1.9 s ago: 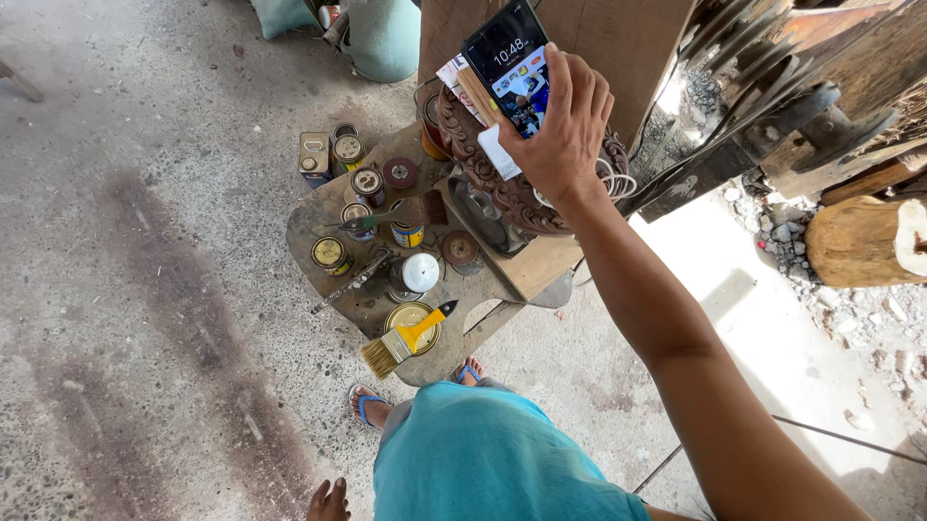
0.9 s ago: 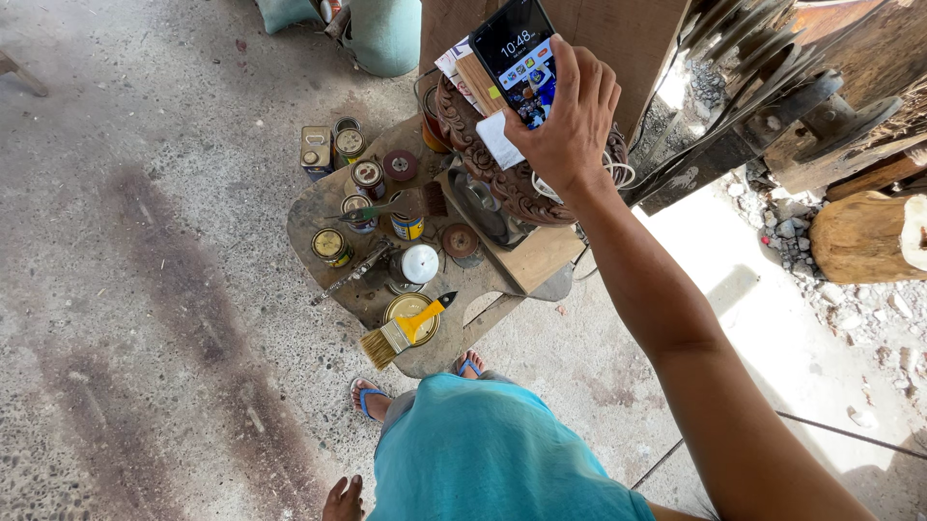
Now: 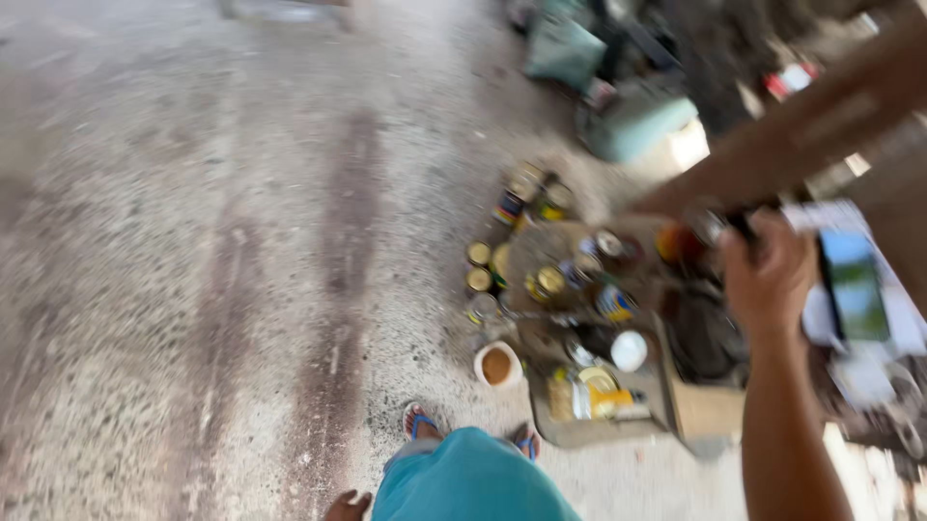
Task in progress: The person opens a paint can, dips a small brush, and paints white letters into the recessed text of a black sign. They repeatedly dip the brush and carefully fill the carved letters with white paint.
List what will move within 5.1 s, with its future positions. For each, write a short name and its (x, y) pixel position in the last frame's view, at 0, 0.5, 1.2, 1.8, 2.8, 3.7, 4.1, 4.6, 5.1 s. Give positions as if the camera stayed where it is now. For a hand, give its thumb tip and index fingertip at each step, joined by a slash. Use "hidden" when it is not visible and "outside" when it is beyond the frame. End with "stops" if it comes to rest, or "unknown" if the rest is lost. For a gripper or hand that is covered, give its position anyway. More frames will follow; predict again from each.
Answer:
left hand: (394, 470)/(364, 467) (345, 384)/(332, 394) (305, 165)/(296, 184) outside outside outside outside outside outside
right hand: (721, 235)/(751, 219) (412, 347)/(412, 330) (303, 17)/(304, 12) (475, 89)/(480, 106) outside outside outside outside outside

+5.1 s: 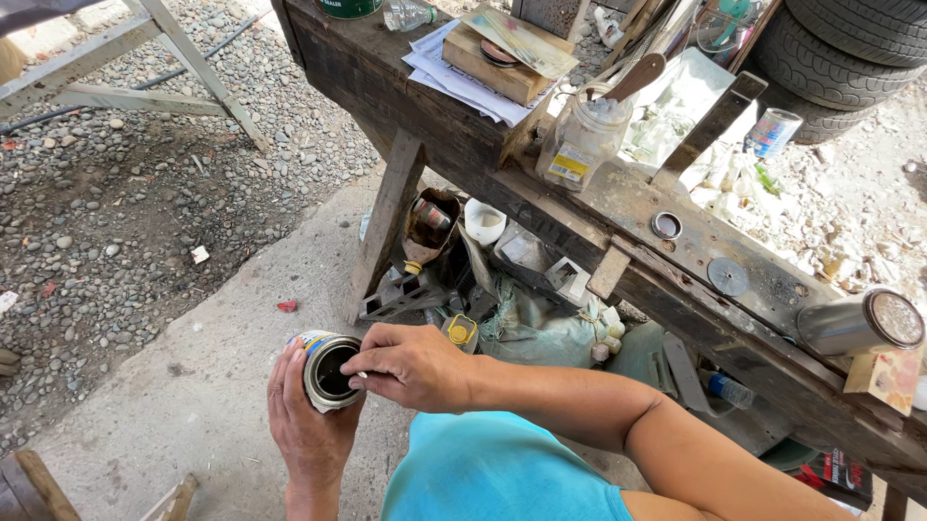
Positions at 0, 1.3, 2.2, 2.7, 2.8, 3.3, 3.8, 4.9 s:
open paint can with blue and yellow label: (330, 369) (322, 346) (364, 317) (435, 281) (438, 277) (443, 272) (452, 266) (439, 271)
small cream-handled paintbrush: (361, 375) (379, 344) (407, 328) (469, 294) (473, 291) (480, 288) (550, 243) (517, 261)
left hand: (363, 374)/(300, 352) (362, 356)/(305, 336) (391, 333)/(349, 303) (452, 301)/(425, 263) (454, 300)/(428, 260) (459, 296)/(434, 256) (459, 295)/(426, 240) (455, 295)/(425, 247)
right hand: (365, 387)/(347, 370) (371, 353)/(356, 339) (402, 341)/(390, 327) (461, 304)/(456, 288) (466, 302)/(460, 287) (471, 298)/(466, 282) (573, 241)/(573, 229) (535, 267)/(535, 258)

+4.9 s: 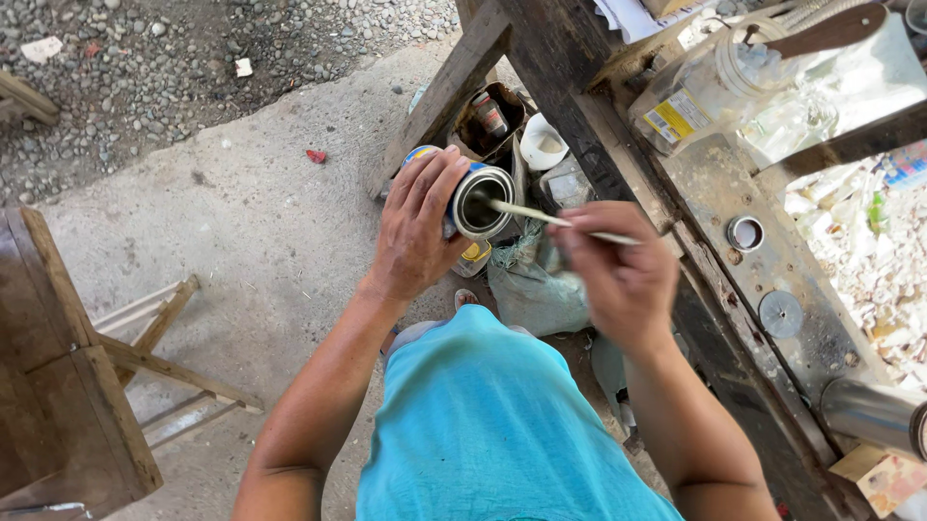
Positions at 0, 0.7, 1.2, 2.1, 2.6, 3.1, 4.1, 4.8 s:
open paint can with blue and yellow label: (466, 195) (469, 200) (488, 199) (811, 23) (783, 49) (792, 42) hidden hidden
small cream-handled paintbrush: (558, 221) (512, 238) (608, 222) (723, 340) (718, 338) (625, 217) (304, 377) (294, 398)
left hand: (476, 225)/(460, 161) (476, 236)/(472, 180) (487, 235)/(472, 158) (784, 81)/outside (741, 101)/outside (552, 211)/(555, 196) (246, 409)/(253, 395) (232, 436)/(242, 416)
right hand: (575, 236)/(579, 227) (507, 238)/(504, 225) (641, 232)/(648, 221) (747, 374)/(757, 371) (746, 371)/(754, 369) (660, 227)/(663, 221) (298, 383)/(288, 378) (288, 404)/(276, 401)

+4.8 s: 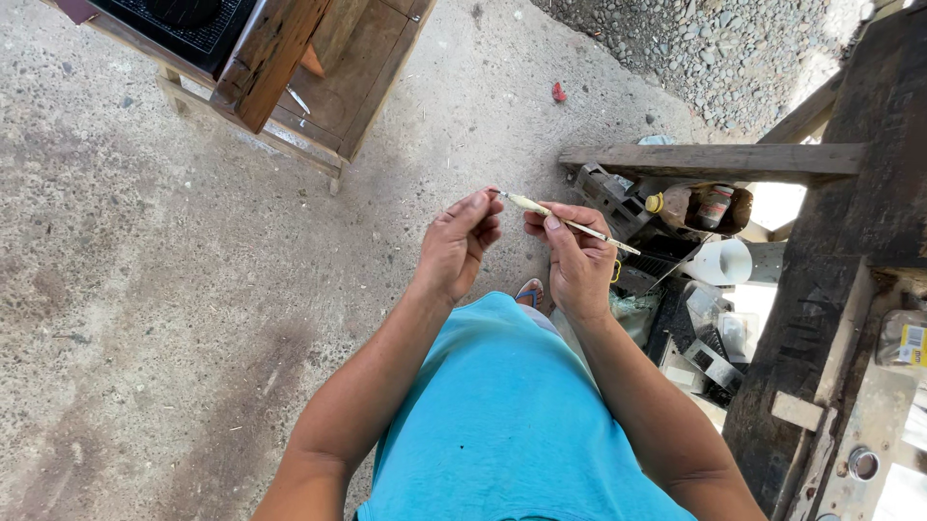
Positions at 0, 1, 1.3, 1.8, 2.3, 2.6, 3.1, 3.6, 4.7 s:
left hand: (476, 195)/(491, 192) (487, 208)/(496, 214) (475, 193)/(482, 186) (486, 191)/(497, 196) (482, 183)/(496, 191) (496, 193)/(504, 191) (496, 178)/(508, 193) stops
right hand: (555, 222)/(555, 211) (568, 213)/(565, 206) (569, 212)/(569, 200) (563, 217)/(562, 207) (567, 215)/(566, 204) (567, 215)/(567, 206) (567, 220)/(567, 211) (566, 217)/(566, 208) (573, 208)/(569, 198)

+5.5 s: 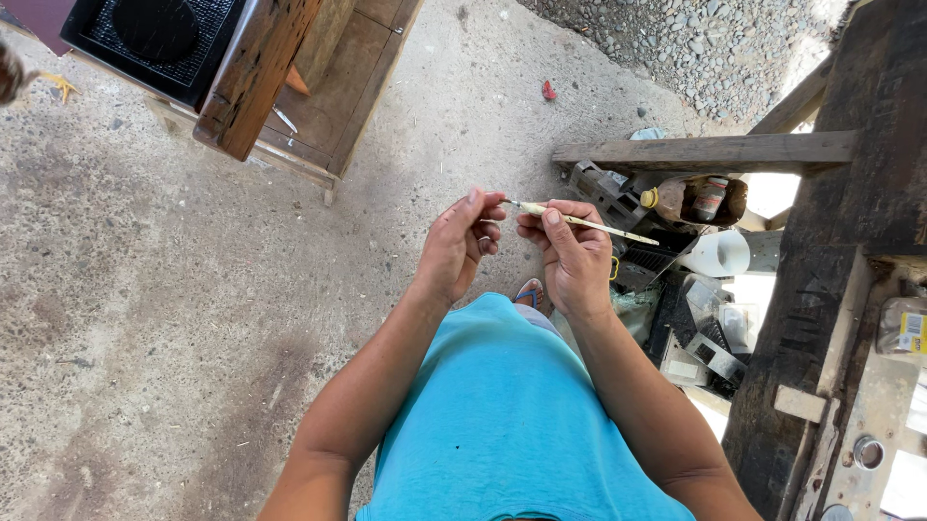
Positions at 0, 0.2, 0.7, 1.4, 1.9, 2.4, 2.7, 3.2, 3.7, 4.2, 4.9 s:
small cream-handled paintbrush: (581, 221) (581, 222) (580, 227) (570, 229) (573, 230) (572, 235) (574, 229) (530, 195) (517, 112) outside outside
left hand: (475, 196)/(500, 201) (492, 198)/(503, 199) (491, 191)/(501, 205) (490, 194)/(498, 207) (500, 205)/(504, 203) (483, 198)/(495, 198) (496, 195)/(505, 206) (427, 197)/(441, 196) (208, 357)/(289, 362) outside outside
right hand: (556, 216)/(555, 206) (553, 216)/(552, 207) (548, 223)/(546, 212) (546, 224)/(540, 214) (554, 220)/(550, 213) (547, 225)/(546, 218) (550, 222)/(546, 213) (513, 195)/(507, 189) (500, 107)/(496, 104) unknown

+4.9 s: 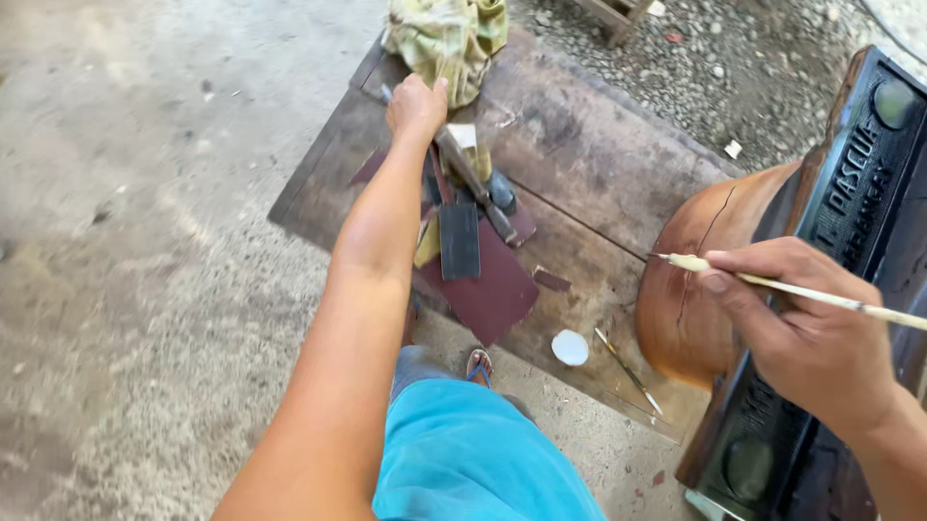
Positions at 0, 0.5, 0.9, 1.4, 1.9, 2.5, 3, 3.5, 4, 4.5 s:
small cream-handled paintbrush: (789, 288) (528, 85) (496, 112) (552, 190) (582, 431) outside outside outside outside outside
crumpled yellow-green rag: (446, 41) (441, 22) (444, 29) (444, 34) (437, 60) (437, 60) (437, 60) hidden hidden hidden
small clear plastic cup of white paint: (571, 347) (571, 347) (571, 347) (571, 347) (571, 347) (571, 347) (571, 347) (536, 346) (546, 449) (610, 424)
left hand: (455, 77)/(430, 80) (421, 44)/(439, 49) (448, 62)/(437, 58) (451, 62)/(442, 51) (571, 474)/outside outside (584, 372)/(558, 307) (554, 341)/(523, 318) (568, 435)/(514, 431) (630, 404)/(573, 413)
right hand: (713, 275)/(719, 257) (511, 66)/(506, 60) (476, 81)/(478, 85) (533, 174)/(531, 171) (562, 408)/(567, 396) outside outside outside outside outside

